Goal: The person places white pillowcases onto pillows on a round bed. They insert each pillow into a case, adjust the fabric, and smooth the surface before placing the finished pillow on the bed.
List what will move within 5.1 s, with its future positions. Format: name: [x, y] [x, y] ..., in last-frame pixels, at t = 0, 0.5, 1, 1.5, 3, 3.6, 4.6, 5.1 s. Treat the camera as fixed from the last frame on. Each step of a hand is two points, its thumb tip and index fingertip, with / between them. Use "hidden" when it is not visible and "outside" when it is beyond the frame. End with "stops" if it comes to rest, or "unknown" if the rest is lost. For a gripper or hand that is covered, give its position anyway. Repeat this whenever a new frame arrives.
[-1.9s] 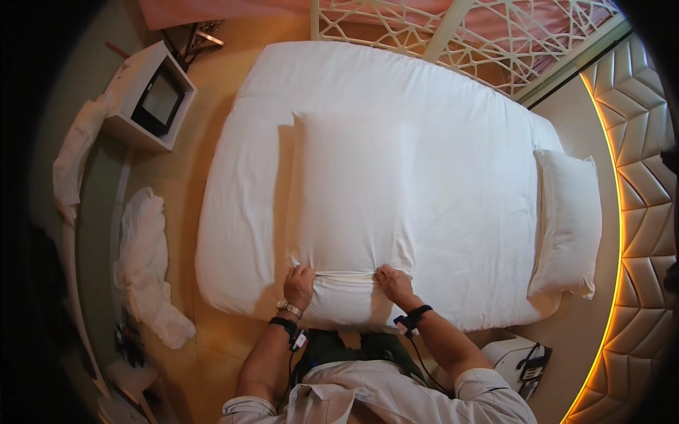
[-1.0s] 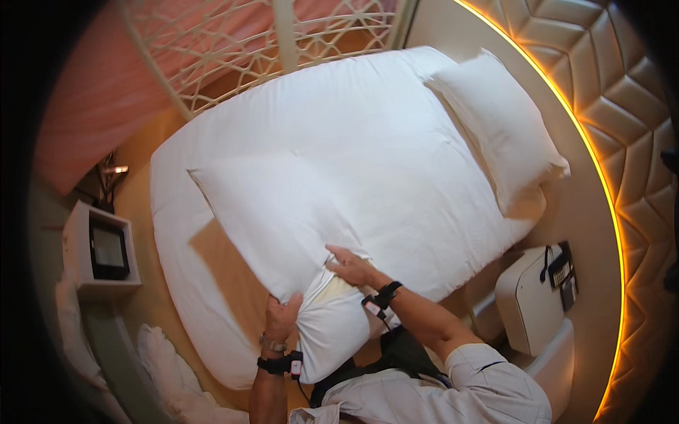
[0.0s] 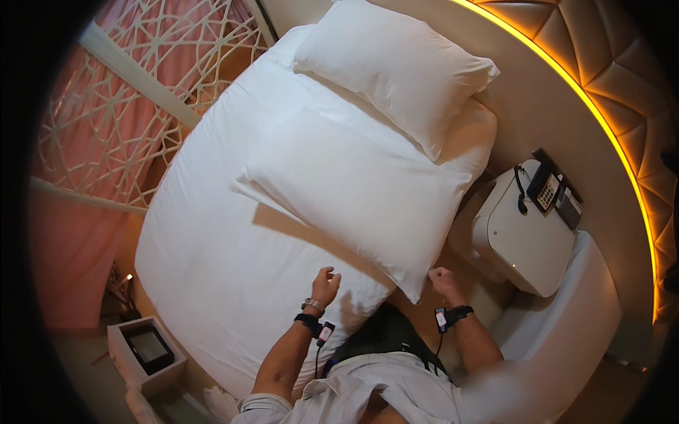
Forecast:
pillow in white case: [355, 196] [345, 194] [346, 211] [359, 211] [514, 171] stops
left hand: [339, 275]/[333, 270] [337, 236]/[322, 215] [308, 228]/[283, 232] [303, 217]/[311, 218] [414, 278]/[408, 275] [366, 367]/[365, 362] [406, 399]/[407, 396] outside
right hand: [428, 271]/[430, 273] [388, 221]/[395, 196] [429, 218]/[450, 199] [430, 222]/[431, 224] [528, 264]/[524, 269] [467, 247]/[468, 248] [297, 312]/[301, 309] [265, 381]/[268, 378]

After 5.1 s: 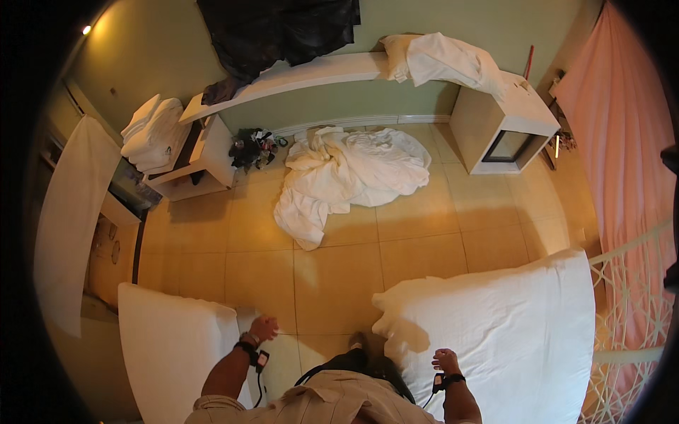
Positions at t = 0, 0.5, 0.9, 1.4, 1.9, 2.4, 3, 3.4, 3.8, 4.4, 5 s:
bare cream pillow: [408, 57] [408, 57] [408, 57] [408, 57] [451, 64] [451, 67] [446, 83] [442, 112] [483, 121] [536, 198] [536, 198]
white pillowcase: [451, 60] [451, 60] [451, 60] [451, 60] [448, 59] [455, 69] [443, 84] [442, 99] [485, 104] [541, 175] [534, 192]
left hand: [273, 316]/[278, 319] [275, 318]/[276, 321] [296, 249]/[293, 250] [356, 113]/[355, 115] [411, 68]/[400, 60] [407, 71]/[391, 64] [399, 63]/[397, 61] [416, 79]/[417, 79] [489, 86]/[493, 87] [505, 154]/[509, 158] [497, 172]/[493, 171]
right hand: [436, 352]/[435, 352] [441, 278]/[440, 281] [436, 207]/[435, 211] [459, 126]/[460, 131] [478, 72]/[481, 72] [489, 72]/[503, 78] [478, 106]/[482, 114] [474, 133]/[475, 142] [476, 140]/[477, 149] [417, 176]/[411, 186] [401, 240]/[397, 247]

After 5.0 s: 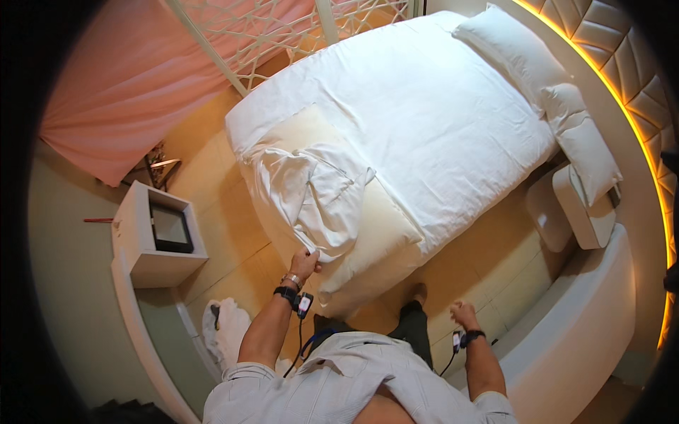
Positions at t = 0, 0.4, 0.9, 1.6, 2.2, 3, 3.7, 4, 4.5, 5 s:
white pillowcase: [313, 196] [349, 246] [334, 249] [369, 228] [407, 106] [485, 111] [497, 99] [485, 89] [424, 108] [420, 105]
left hand: [315, 255]/[315, 260] [390, 333]/[379, 331] [419, 303]/[406, 304] [319, 227]/[316, 227] [262, 119]/[259, 124] [454, 204]/[447, 195] [456, 132]/[449, 127] [420, 180]/[413, 169] [397, 156]/[401, 165] [399, 148]/[404, 152]
right hand: [446, 304]/[448, 301] [421, 261]/[421, 255] [349, 256]/[343, 244] [430, 258]/[425, 253] [483, 77]/[479, 73] [529, 78]/[525, 72] [533, 69]/[529, 66] [516, 25]/[509, 23] [456, 92]/[454, 94] [420, 165]/[422, 167]

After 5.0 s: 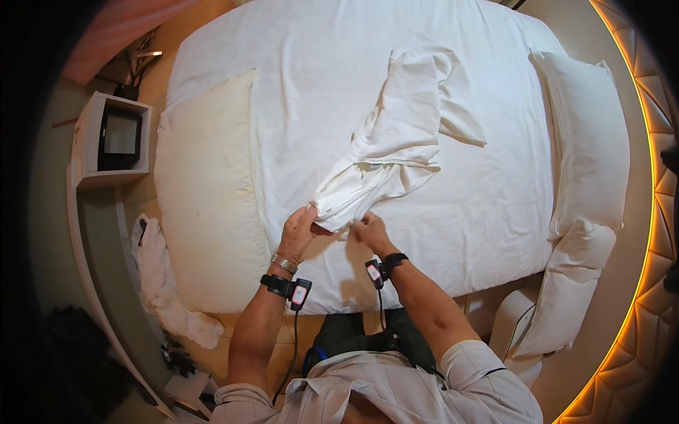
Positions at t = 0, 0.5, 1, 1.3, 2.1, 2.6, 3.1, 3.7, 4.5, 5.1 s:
white pillowcase: [403, 138] [384, 150] [382, 154] [370, 154] [447, 196] [447, 218] [448, 217] [425, 225] [361, 223] [449, 319]
left hand: [310, 208]/[322, 210] [290, 224]/[295, 226] [320, 212]/[319, 204] [277, 214]/[277, 206] [307, 253]/[303, 254] [364, 295]/[360, 284] [388, 260]/[381, 251] [316, 301]/[314, 298] [240, 317]/[240, 317] [211, 371]/[203, 364]
right hand: [350, 221]/[353, 223] [377, 251]/[382, 251] [331, 249]/[331, 249] [391, 215]/[399, 213] [528, 209]/[525, 209] [510, 238]/[508, 239] [512, 246]/[510, 247] [480, 214]/[475, 205] [376, 277]/[378, 277] [597, 303]/[599, 287]

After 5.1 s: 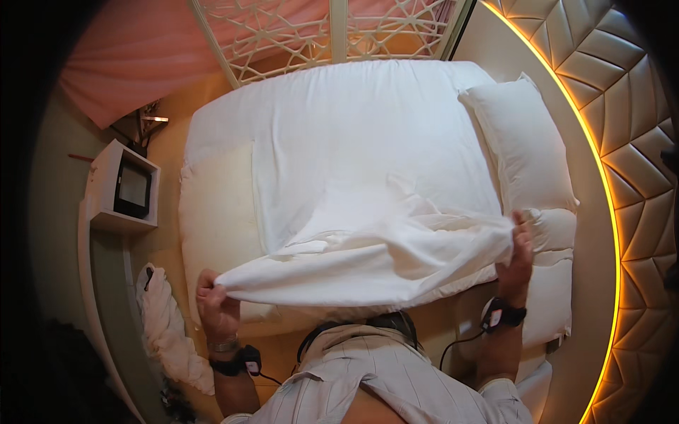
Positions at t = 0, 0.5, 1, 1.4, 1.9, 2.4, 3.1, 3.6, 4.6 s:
bare cream pillow: [221, 228] [221, 228] [221, 228] [221, 228] [221, 228] [221, 228] [212, 238] [215, 239] [396, 308]
white pillowcase: [371, 249] [357, 193] [358, 86] [360, 77] [358, 185] [355, 170] stops
left hand: [219, 289]/[216, 284] [212, 168]/[221, 164] [209, 21]/[214, 21] [208, 95]/[213, 94] [299, 254]/[299, 256] [305, 306]/[300, 306] [212, 292]/[200, 290] [200, 269]/[193, 268] [360, 347]/[354, 342]
right hand: [511, 233]/[508, 221] [497, 107]/[492, 99] [494, 8]/[493, 5] [512, 57]/[506, 50] [433, 225]/[435, 222] [422, 255]/[423, 248] [319, 261]/[325, 254] [246, 220]/[259, 221] [433, 292]/[429, 290]

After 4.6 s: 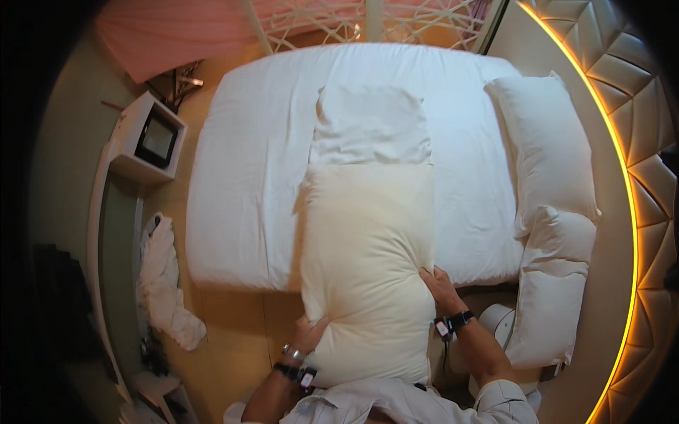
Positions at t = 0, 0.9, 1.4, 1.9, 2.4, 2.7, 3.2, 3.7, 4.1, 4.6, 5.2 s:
bare cream pillow: [369, 276] [360, 275] [347, 263] [357, 272] [372, 273] [369, 270] [367, 265] stops
white pillowcase: [371, 127] [371, 127] [371, 127] [371, 127] [371, 127] [362, 144] [361, 138] [359, 134] [367, 137] [369, 140] [377, 139]
left hand: [326, 318]/[323, 311] [334, 255]/[337, 241] [337, 251]/[339, 236] [355, 232]/[359, 217] [368, 239]/[361, 215] [368, 237]/[358, 209] [335, 199]/[330, 202] [345, 189]/[344, 201] [322, 190]/[323, 196] [318, 195]/[319, 200] [314, 189]/[309, 187]
right hand: [421, 273]/[419, 272] [390, 230]/[393, 218] [371, 196]/[380, 180] [366, 226]/[367, 215] [370, 206]/[372, 207] [359, 176]/[359, 176] [356, 171]/[358, 170] [348, 168]/[350, 166] [398, 170]/[401, 170] [442, 181]/[443, 181] [438, 200]/[439, 202]

